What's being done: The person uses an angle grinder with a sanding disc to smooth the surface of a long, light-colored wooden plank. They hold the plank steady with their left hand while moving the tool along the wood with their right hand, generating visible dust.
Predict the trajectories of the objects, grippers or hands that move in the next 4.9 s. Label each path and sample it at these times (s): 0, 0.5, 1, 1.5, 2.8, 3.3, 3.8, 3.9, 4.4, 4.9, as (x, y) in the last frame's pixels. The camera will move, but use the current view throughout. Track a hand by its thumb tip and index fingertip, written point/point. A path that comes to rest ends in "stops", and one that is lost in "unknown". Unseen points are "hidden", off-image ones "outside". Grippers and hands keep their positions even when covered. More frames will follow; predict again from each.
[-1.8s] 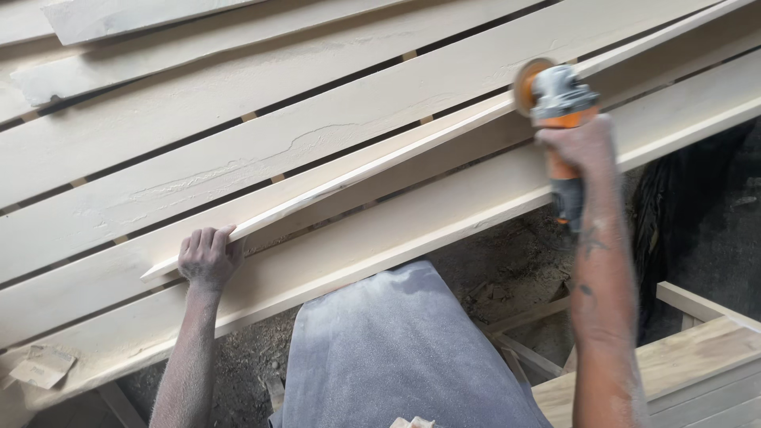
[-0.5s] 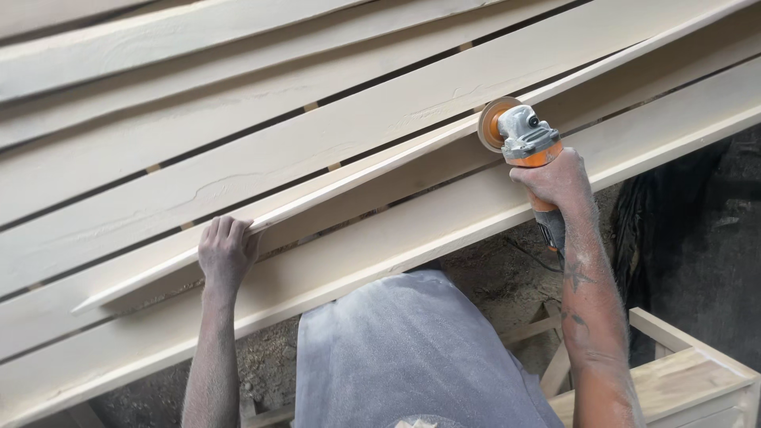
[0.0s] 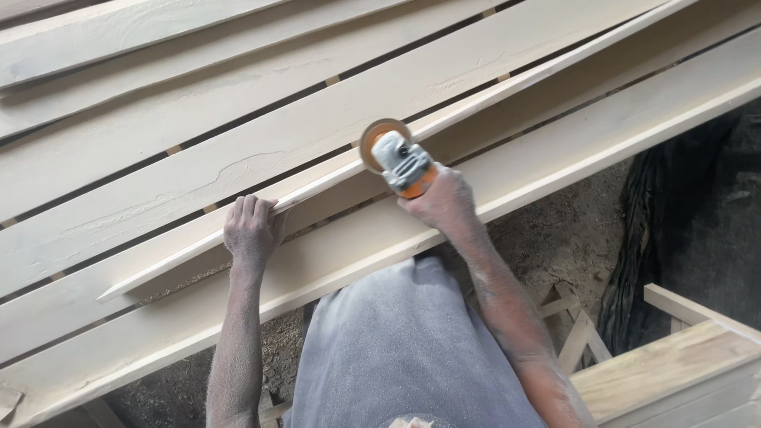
orange and grey angle grinder: (411, 178) (551, 134) (439, 159) (533, 135) (402, 191) (529, 181) (394, 204) (396, 207) (571, 131) (455, 164)
long pale wooden plank with pointed ends: (434, 126) (444, 131) (448, 121) (447, 128) (415, 147) (343, 173) (338, 185) (337, 191) (351, 178) (344, 176)
left hand: (283, 207)/(267, 210) (277, 213)/(264, 211) (288, 198)/(275, 200) (295, 200)/(279, 202) (252, 216)/(239, 222) (203, 244)/(184, 239) (303, 204)/(281, 209) (286, 214)/(265, 219) (270, 222)/(253, 219) (271, 218)/(252, 218)
right hand: (398, 201)/(422, 174) (527, 153)/(565, 140) (421, 186)/(445, 166) (510, 156)/(533, 139) (387, 221)/(411, 198) (503, 202)/(518, 183) (380, 231)/(401, 207) (383, 236)/(403, 212) (545, 155)/(568, 138) (442, 192)/(464, 172)

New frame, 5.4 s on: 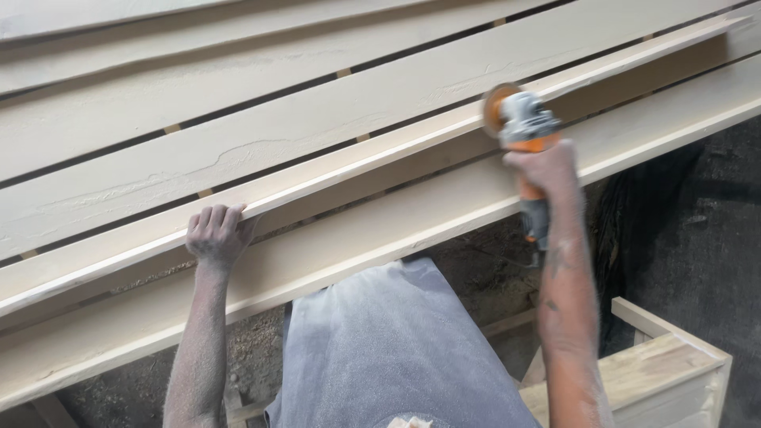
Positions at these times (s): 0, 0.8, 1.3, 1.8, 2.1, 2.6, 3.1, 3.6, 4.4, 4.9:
orange and grey angle grinder: (530, 138) (460, 171) (607, 115) (519, 137) (546, 132) (652, 111) (687, 103) (573, 130) (721, 118) outside
long pale wooden plank with pointed ends: (347, 171) (380, 167) (408, 147) (395, 155) (408, 155) (403, 178) (394, 174) (383, 170) (335, 162) outside
left hand: (257, 210)/(239, 211) (340, 190)/(323, 187) (339, 181)/(319, 182) (336, 187)/(318, 186) (325, 199)/(306, 200) (321, 196)/(307, 195) unknown
right hand: (508, 161)/(527, 145) (449, 195)/(465, 174) (585, 134)/(616, 125) (506, 160)/(523, 146) (535, 154)/(556, 142) (633, 130)/(653, 126) (665, 121)/(686, 117) (565, 151)/(577, 143) (693, 136)/(712, 136) (759, 79)/outside

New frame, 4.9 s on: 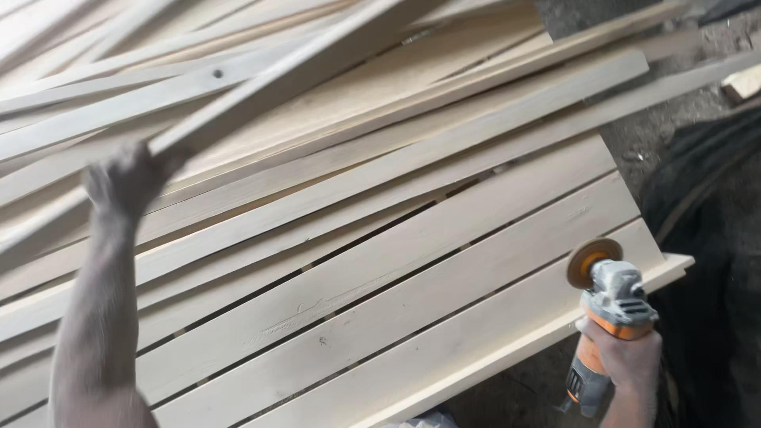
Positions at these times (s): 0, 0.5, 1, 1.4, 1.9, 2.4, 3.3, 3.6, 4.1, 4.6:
orange and grey angle grinder: (614, 319) (558, 313) (518, 347) (528, 392) outside outside (427, 422) (495, 406) outside outside
long pale wooden plank with pointed ends: (208, 119) (217, 74) (121, 143) hidden hidden hidden hidden hidden hidden hidden
long pale wooden plank with square ends: (303, 200) (303, 200) (313, 234) (336, 299) (276, 391) (207, 426) (237, 427) stops
left hand: (184, 162)/(144, 175) (221, 86)/(212, 78) (288, 262)/(270, 233) (318, 334)/(304, 306) outside/(231, 417) outside outside outside outside outside
right hand: (584, 322)/(608, 307) (534, 314)/(548, 301) (496, 349)/(508, 331) (503, 394)/(514, 370) outside outside outside outside/(511, 403) outside outside

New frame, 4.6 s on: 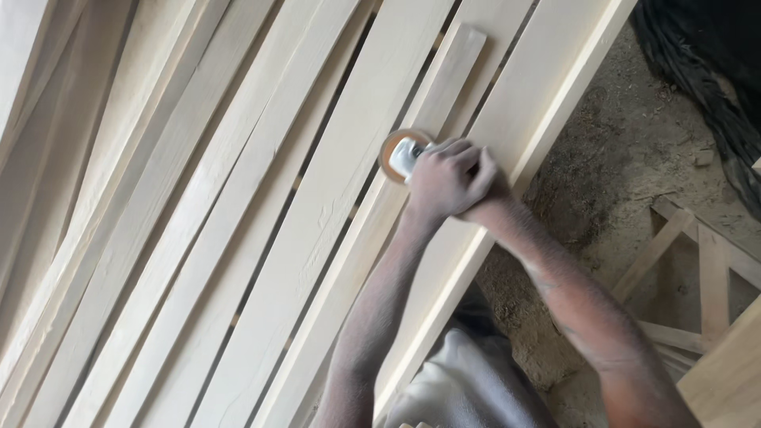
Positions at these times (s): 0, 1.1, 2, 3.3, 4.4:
orange and grey angle grinder: (433, 174) (347, 304) (522, 52) (331, 277) (442, 190)
left hand: (490, 154)/(481, 162) (380, 285)/(379, 296) outside/(587, 23) (351, 265)/(361, 267) (508, 158)/(492, 178)
right hand: (440, 191)/(449, 159) (360, 308)/(373, 283) (526, 77)/(542, 33) (350, 284)/(356, 251) (441, 211)/(451, 183)

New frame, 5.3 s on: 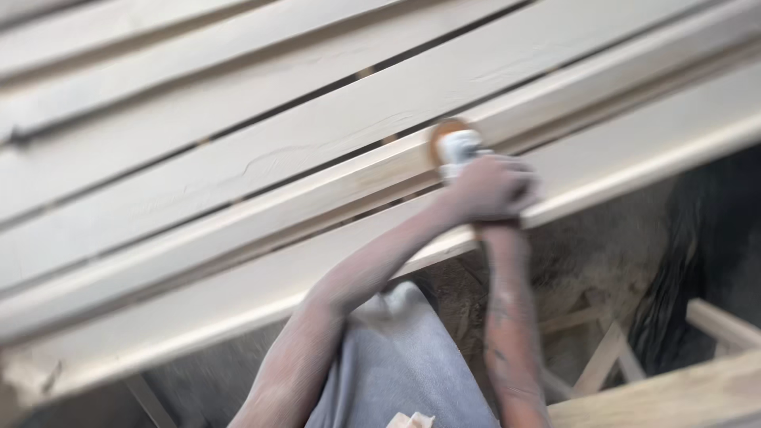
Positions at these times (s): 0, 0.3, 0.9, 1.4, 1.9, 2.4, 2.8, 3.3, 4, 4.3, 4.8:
orange and grey angle grinder: (472, 174) (499, 169) (254, 253) (297, 232) (409, 197) (193, 267) (283, 224) (488, 144) (193, 255) (216, 266) (285, 286)
left hand: (538, 200)/(522, 196) (575, 180)/(556, 183) (287, 276)/(286, 264) (334, 260)/(330, 249) (472, 203)/(455, 209) (209, 269)/(212, 274) (322, 228)/(321, 228) (568, 157)/(547, 160) (179, 279)/(184, 273) outside outside
right hand: (469, 202)/(482, 186) (475, 206)/(491, 184) (267, 270)/(277, 247) (318, 252)/(329, 235) (404, 209)/(425, 182) (215, 272)/(229, 245) (292, 236)/(308, 210) (471, 179)/(499, 153) (230, 260)/(239, 228) (213, 291)/(231, 263) (269, 306)/(286, 287)

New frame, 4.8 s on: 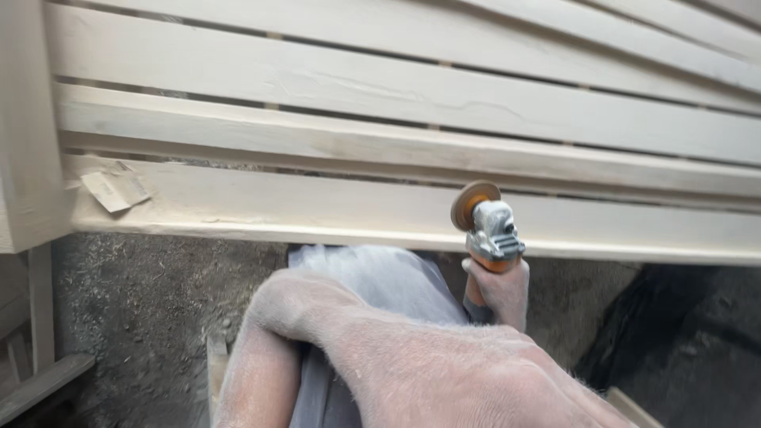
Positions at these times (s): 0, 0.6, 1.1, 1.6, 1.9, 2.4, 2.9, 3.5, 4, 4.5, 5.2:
orange and grey angle grinder: (492, 248) (503, 261) (514, 250) (517, 254) (521, 250) (571, 280) (591, 236) (396, 185) (563, 209) (409, 181) (318, 166)
long pale wooden plank with square ends: (476, 155) (476, 155) (476, 155) (476, 155) (476, 155) (521, 171) (560, 185) stops
left hand: outside outside outside outside (426, 210)/(429, 163) (443, 191)/(441, 164) (581, 243)/(600, 225) (443, 201)/(428, 207) (625, 230)/(612, 229) (450, 195)/(436, 202) (346, 176)/(333, 186)
right hand: (466, 259)/(480, 249) (474, 271)/(487, 259) (484, 260)/(499, 248) (488, 265)/(508, 248) (492, 262)/(509, 249) (549, 285)/(558, 277) (560, 253)/(568, 249) (397, 215)/(412, 196) (541, 230)/(565, 205) (407, 209)/(422, 192) (332, 198)/(341, 181)

